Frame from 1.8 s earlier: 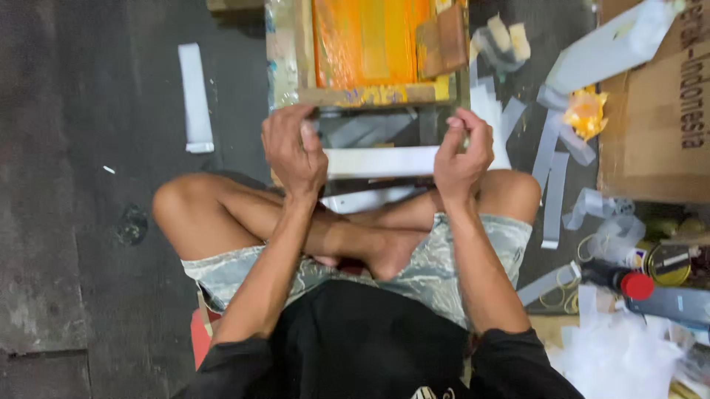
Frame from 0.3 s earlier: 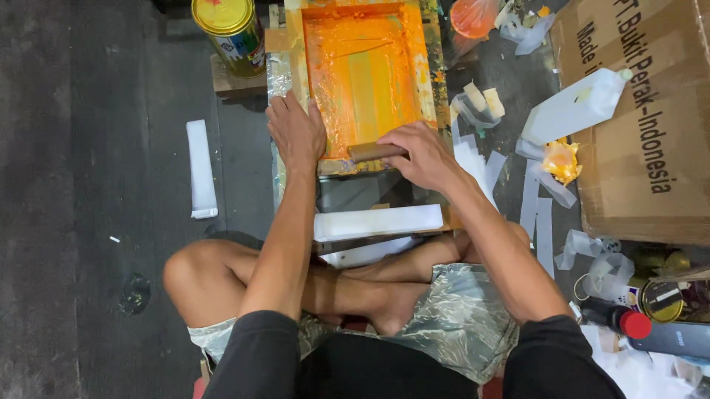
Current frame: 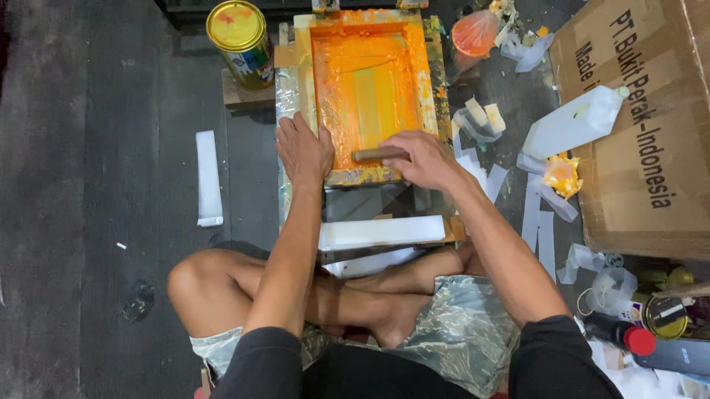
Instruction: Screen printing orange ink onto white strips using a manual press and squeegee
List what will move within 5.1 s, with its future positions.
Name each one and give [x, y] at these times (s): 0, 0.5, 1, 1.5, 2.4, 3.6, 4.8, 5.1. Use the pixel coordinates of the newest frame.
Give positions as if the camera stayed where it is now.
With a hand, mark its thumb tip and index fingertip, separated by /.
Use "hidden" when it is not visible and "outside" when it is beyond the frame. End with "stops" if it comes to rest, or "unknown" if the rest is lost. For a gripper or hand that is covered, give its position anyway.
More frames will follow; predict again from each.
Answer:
wooden squeegee: [382, 154] [370, 86] [378, 164] [375, 115] [381, 164] stops
right hand: [387, 163]/[379, 154] [372, 100]/[366, 84] [384, 173]/[375, 159] [381, 128]/[373, 116] [389, 170]/[378, 159] stops

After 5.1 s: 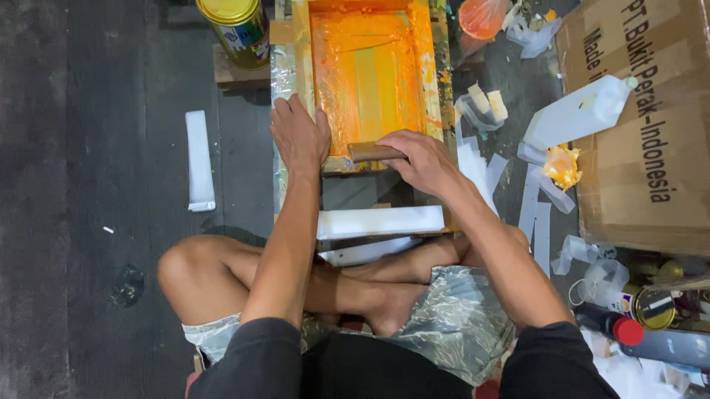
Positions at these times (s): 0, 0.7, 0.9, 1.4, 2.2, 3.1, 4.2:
wooden squeegee: [379, 151] [375, 108] [378, 141] [379, 147] [378, 138] [374, 62] [379, 76]
right hand: [385, 157]/[377, 147] [381, 113]/[371, 102] [392, 144]/[378, 134] [388, 152]/[379, 146] [384, 141]/[380, 128] [380, 68]/[374, 53] [384, 86]/[382, 70]

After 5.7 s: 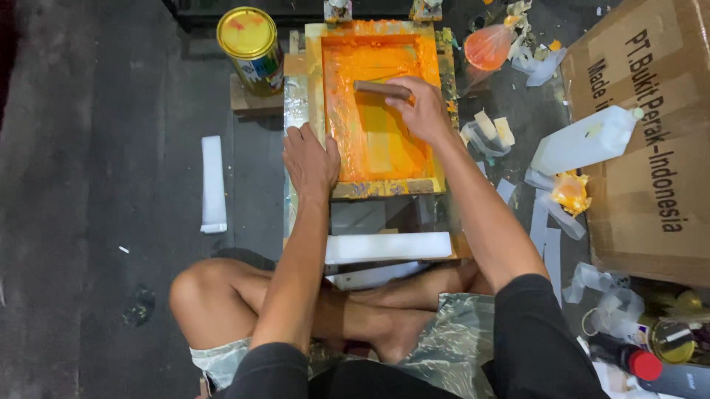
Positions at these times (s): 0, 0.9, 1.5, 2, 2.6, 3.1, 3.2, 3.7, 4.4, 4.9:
wooden squeegee: [384, 90] [389, 178] [378, 97] [386, 169] [387, 127] [383, 121] [383, 143] [389, 176] [378, 92] [387, 169]
right hand: [386, 101]/[384, 85] [397, 183]/[391, 173] [381, 106]/[377, 88] [394, 174]/[386, 163] [394, 137]/[387, 126] [389, 131]/[381, 113] [389, 153]/[383, 134] [395, 185]/[387, 171] [381, 100]/[375, 82] [397, 178]/[388, 163]

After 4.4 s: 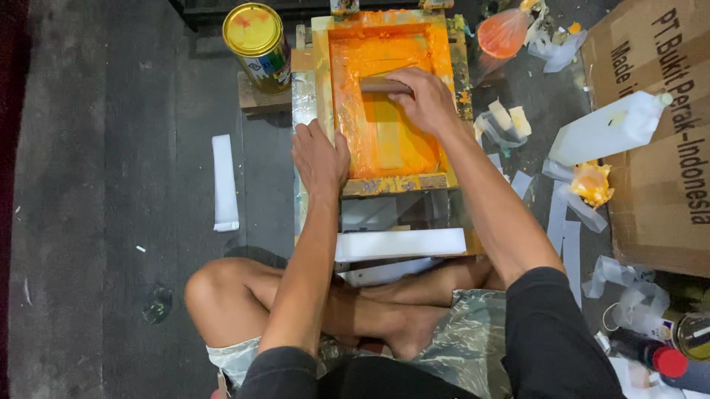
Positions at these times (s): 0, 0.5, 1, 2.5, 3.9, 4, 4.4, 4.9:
wooden squeegee: [388, 85] [399, 165] [401, 154] [396, 134] [398, 148] [397, 111] [390, 107] [399, 170]
right hand: [392, 93]/[386, 75] [409, 174]/[400, 159] [407, 162]/[397, 149] [406, 138]/[394, 126] [408, 154]/[398, 141] [405, 121]/[395, 105] [396, 116]/[386, 103] [409, 176]/[398, 165]

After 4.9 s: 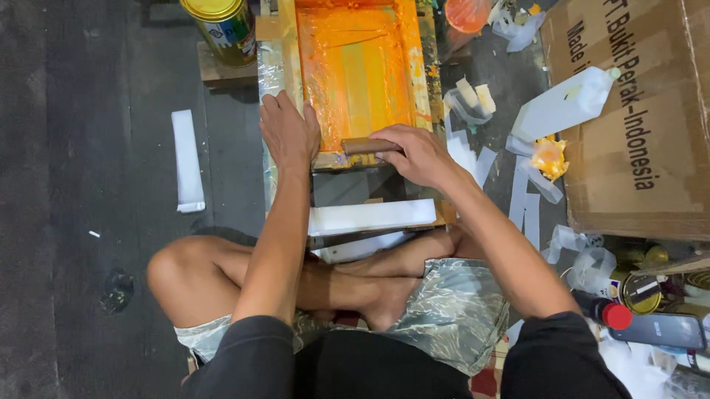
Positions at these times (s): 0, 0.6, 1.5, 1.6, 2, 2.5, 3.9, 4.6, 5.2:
wooden squeegee: [372, 145] [358, 52] [378, 145] [376, 144] [364, 50] [357, 103] [352, 98] [364, 89] [347, 81]
left hand: [308, 105]/[287, 97] [310, 108]/[287, 99] [308, 107]/[286, 97] [309, 108]/[285, 97] [309, 110]/[287, 100] [309, 110]/[286, 98] [308, 105]/[286, 96] [305, 96]/[281, 78] [301, 81]/[289, 54]
right hand: [382, 151]/[370, 140] [367, 77]/[358, 58] [381, 152]/[369, 139] [382, 150]/[370, 139] [367, 75]/[360, 54] [374, 124]/[365, 108] [374, 118]/[362, 102] [379, 109]/[368, 94] [379, 119]/[360, 100]

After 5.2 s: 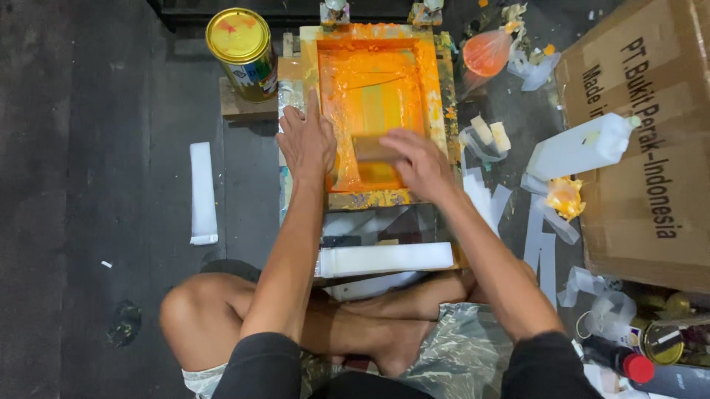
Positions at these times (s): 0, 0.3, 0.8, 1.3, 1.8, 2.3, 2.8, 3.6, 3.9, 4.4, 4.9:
wooden squeegee: [382, 147] [400, 212] [399, 159] [383, 131] [408, 215] [454, 176] [454, 185] [482, 130] stops
wooden screen printing frame with orange ink: [372, 114] [374, 116] [372, 115] [372, 116] [375, 114] [374, 117] [376, 119] [388, 103] [391, 83] [385, 95] [381, 118]
translucent white strip: hidden hidden hidden hidden hidden hidden hidden [379, 184] [377, 176] [356, 198] [432, 213]
left hand: [322, 120]/[312, 94] [325, 126]/[316, 100] [329, 147]/[305, 132] [327, 146]/[305, 134] [326, 146]/[304, 133] [324, 146]/[303, 132] [324, 152]/[305, 141] [334, 175]/[297, 139] [324, 148]/[290, 114] [325, 157]/[290, 120] [336, 204]/[304, 173]
right hand: [398, 160]/[380, 142] [403, 195]/[390, 179] [399, 152]/[391, 137] [384, 135]/[376, 121] [402, 193]/[391, 181] [434, 161]/[439, 166] [435, 164]/[455, 153] [385, 230]/[383, 219] [383, 224]/[379, 198] [413, 219]/[405, 218] [505, 202]/[504, 194]

